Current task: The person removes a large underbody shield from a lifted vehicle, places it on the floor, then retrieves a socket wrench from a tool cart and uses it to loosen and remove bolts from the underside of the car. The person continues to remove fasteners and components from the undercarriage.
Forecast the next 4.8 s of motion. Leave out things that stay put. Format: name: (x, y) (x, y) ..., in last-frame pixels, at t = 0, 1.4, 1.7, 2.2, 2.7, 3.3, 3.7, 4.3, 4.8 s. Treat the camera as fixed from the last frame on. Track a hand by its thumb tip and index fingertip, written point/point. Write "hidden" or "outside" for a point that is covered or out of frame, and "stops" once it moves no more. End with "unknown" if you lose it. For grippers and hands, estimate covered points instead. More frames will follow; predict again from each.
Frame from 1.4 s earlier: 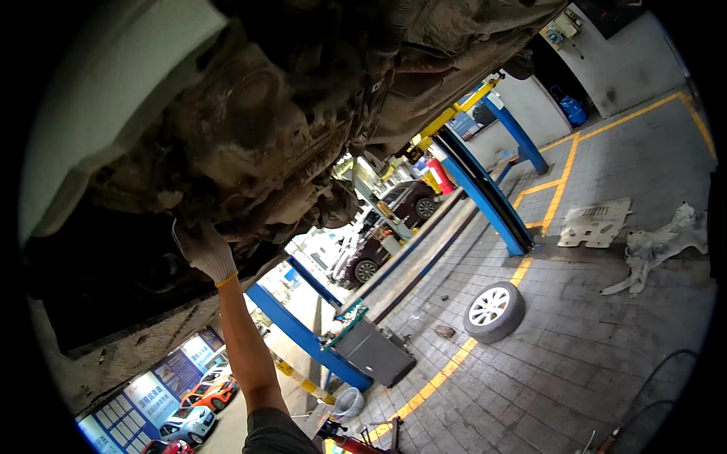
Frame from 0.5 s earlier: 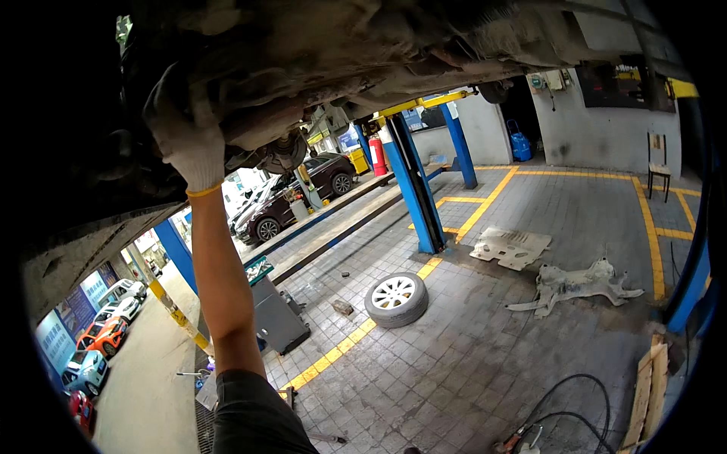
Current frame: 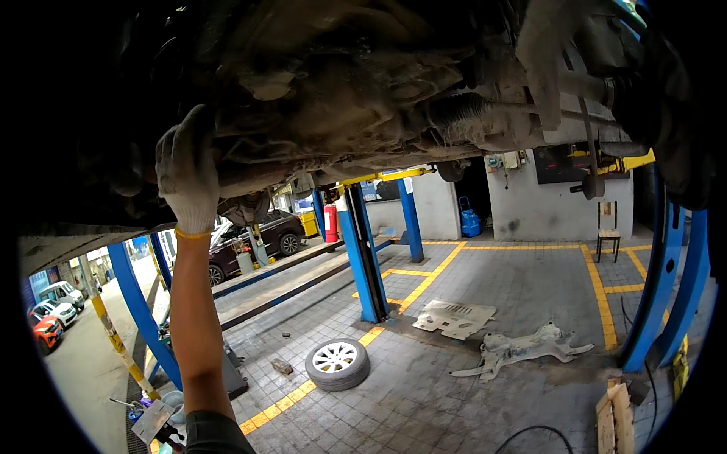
left hand: (210, 134)/(207, 107) (215, 141)/(215, 120) (210, 133)/(212, 117) (210, 137)/(210, 118) (217, 123)/(210, 104) (291, 209)/(260, 191) (337, 357)/(349, 357) (316, 420)/(322, 423) (317, 448)/(317, 449)
right hand: outside outside outside outside outside (458, 386)/(457, 390) (342, 390)/(353, 383) (192, 122)/(236, 96) (210, 108)/(253, 87)

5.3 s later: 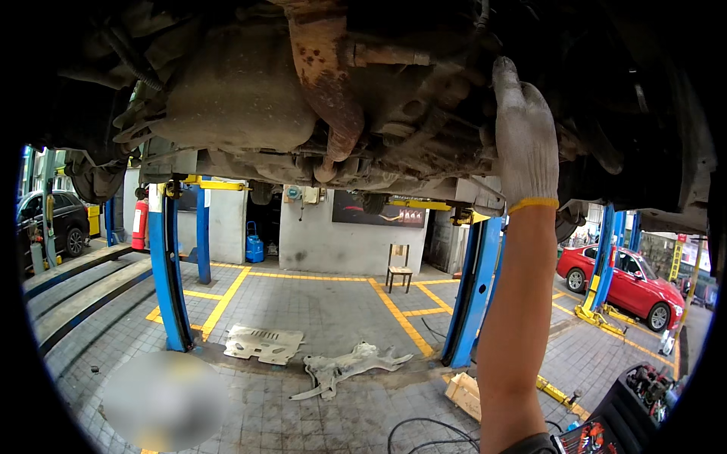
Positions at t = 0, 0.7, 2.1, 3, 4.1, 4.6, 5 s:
right hand: (503, 74)/(500, 88) (503, 75)/(505, 81) (503, 73)/(501, 86) (503, 72)/(506, 90) (503, 78)/(504, 85) (499, 41)/(493, 56) unknown

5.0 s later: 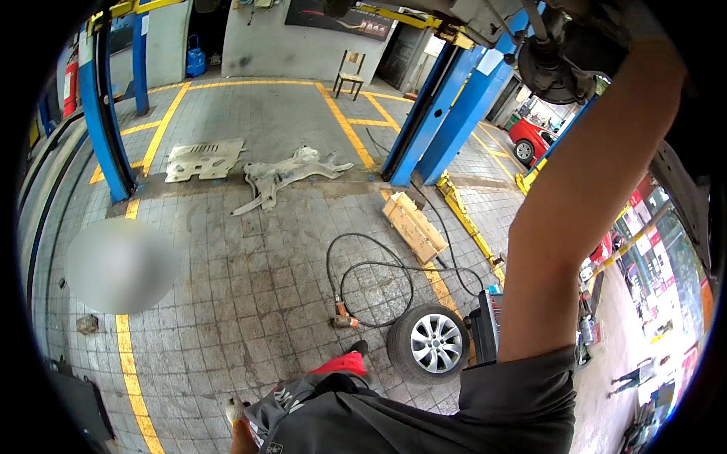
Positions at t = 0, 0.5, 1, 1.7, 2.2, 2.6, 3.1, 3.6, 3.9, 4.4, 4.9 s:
silver socket wrench: hidden hidden hidden hidden hidden hidden hidden hidden hidden (255, 428) (304, 429)
long metal bolt: hidden hidden hidden hidden hidden hidden hidden outside (493, 78) (408, 273) (410, 376)
left hand: (232, 391)/(239, 395) (394, 222)/(377, 198) unknown

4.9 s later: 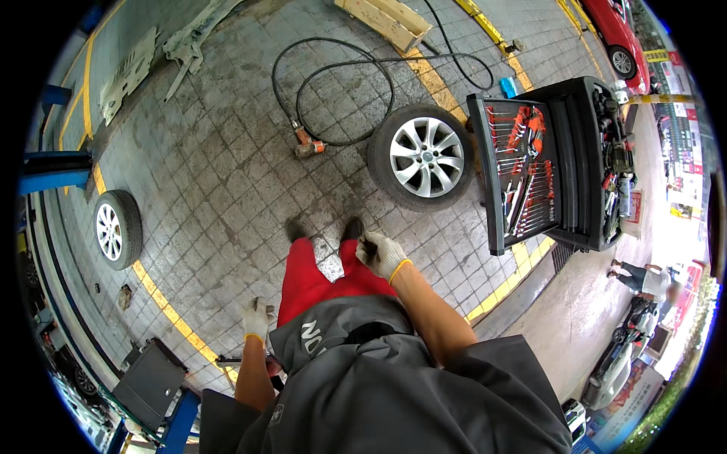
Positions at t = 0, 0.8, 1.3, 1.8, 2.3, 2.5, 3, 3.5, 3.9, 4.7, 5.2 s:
silver socket wrench: (268, 323) (257, 266) (302, 183) (476, 190) (522, 217) (520, 219) (501, 217) (502, 218) (502, 218) hidden hidden
long metal bolt: (365, 242) (403, 38) hidden hidden hidden hidden hidden hidden hidden hidden hidden
black-handled ratchet wrench: hidden hidden hidden (611, 226) (611, 226) (611, 226) (611, 226) (611, 226) (608, 227) (536, 214) (403, 263)
left hand: (260, 299)/(264, 301) (253, 235)/(256, 237) (320, 136)/(315, 146) (478, 158)/(480, 169) (526, 201)/(522, 208) (527, 202)/(522, 208) (464, 196)/(451, 195) (365, 205)/(353, 206) (396, 205)/(378, 202) (505, 208)/(491, 198) (401, 251)/(386, 236)
right hand: (367, 231)/(364, 236) (417, 28)/(411, 35) (382, 156)/(372, 165) (483, 204)/(474, 205) (526, 233)/(517, 234) (523, 235)/(513, 236) (508, 225)/(505, 227) (556, 218)/(556, 216) (605, 211)/(603, 211) (546, 202)/(533, 193) (395, 267)/(397, 253)

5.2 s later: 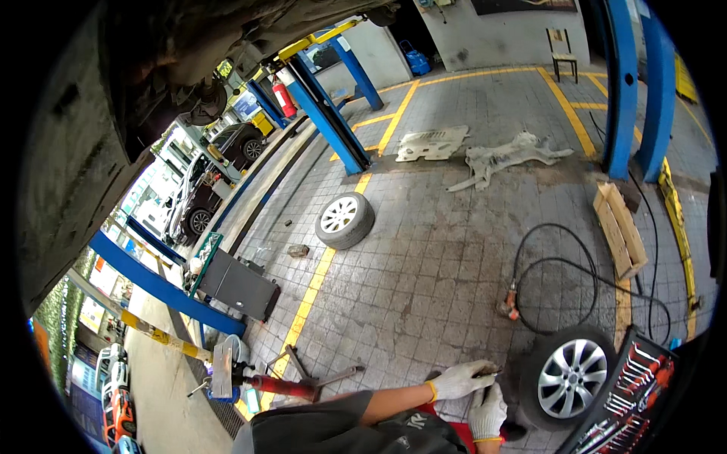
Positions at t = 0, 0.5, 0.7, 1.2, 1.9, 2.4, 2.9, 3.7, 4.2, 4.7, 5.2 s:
black-handled ratchet wrench: (486, 388) (360, 297) (344, 227) (257, 62) (255, 23) outside hidden hidden hidden hidden hidden
left hand: (493, 378)/(495, 368) (359, 274)/(367, 274) (339, 199)/(349, 198) (270, 59)/(261, 46) (282, 25)/(270, 14) outside outside outside (265, 2)/outside outside outside
right hand: (479, 389)/(489, 385) (363, 314)/(379, 316) (352, 249)/(367, 250) (280, 75)/(296, 69) (276, 31)/(291, 22) (287, 17)/(291, 2) (239, 14)/outside (222, 18)/(239, 7) (222, 19)/(237, 16) stops

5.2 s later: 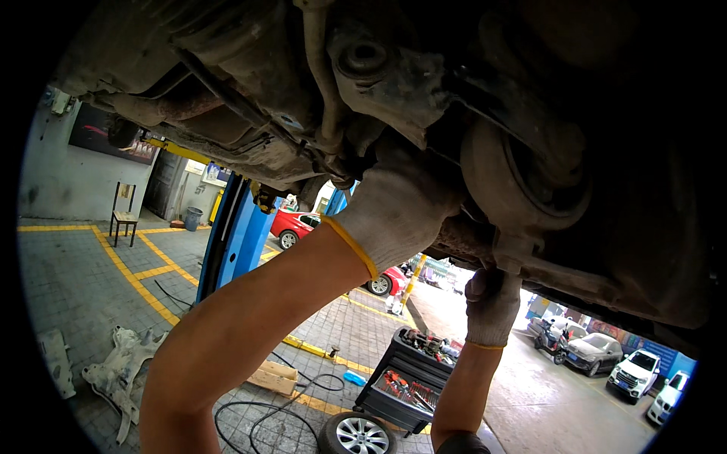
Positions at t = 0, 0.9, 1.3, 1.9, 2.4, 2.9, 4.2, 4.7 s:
left hand: (422, 207)/(420, 196) (438, 226)/(443, 208) (430, 192)/(429, 188) (407, 202)/(427, 176) (432, 198)/(444, 163) (431, 191)/(444, 150) (406, 219)/(438, 168) (416, 205)/(444, 156)
right hand: (518, 258)/(492, 265) (516, 254)/(489, 261) (492, 259)/(497, 240) (442, 282)/(443, 261) (381, 271)/(356, 221) (363, 163)/(334, 134) (318, 152)/(348, 117) unknown

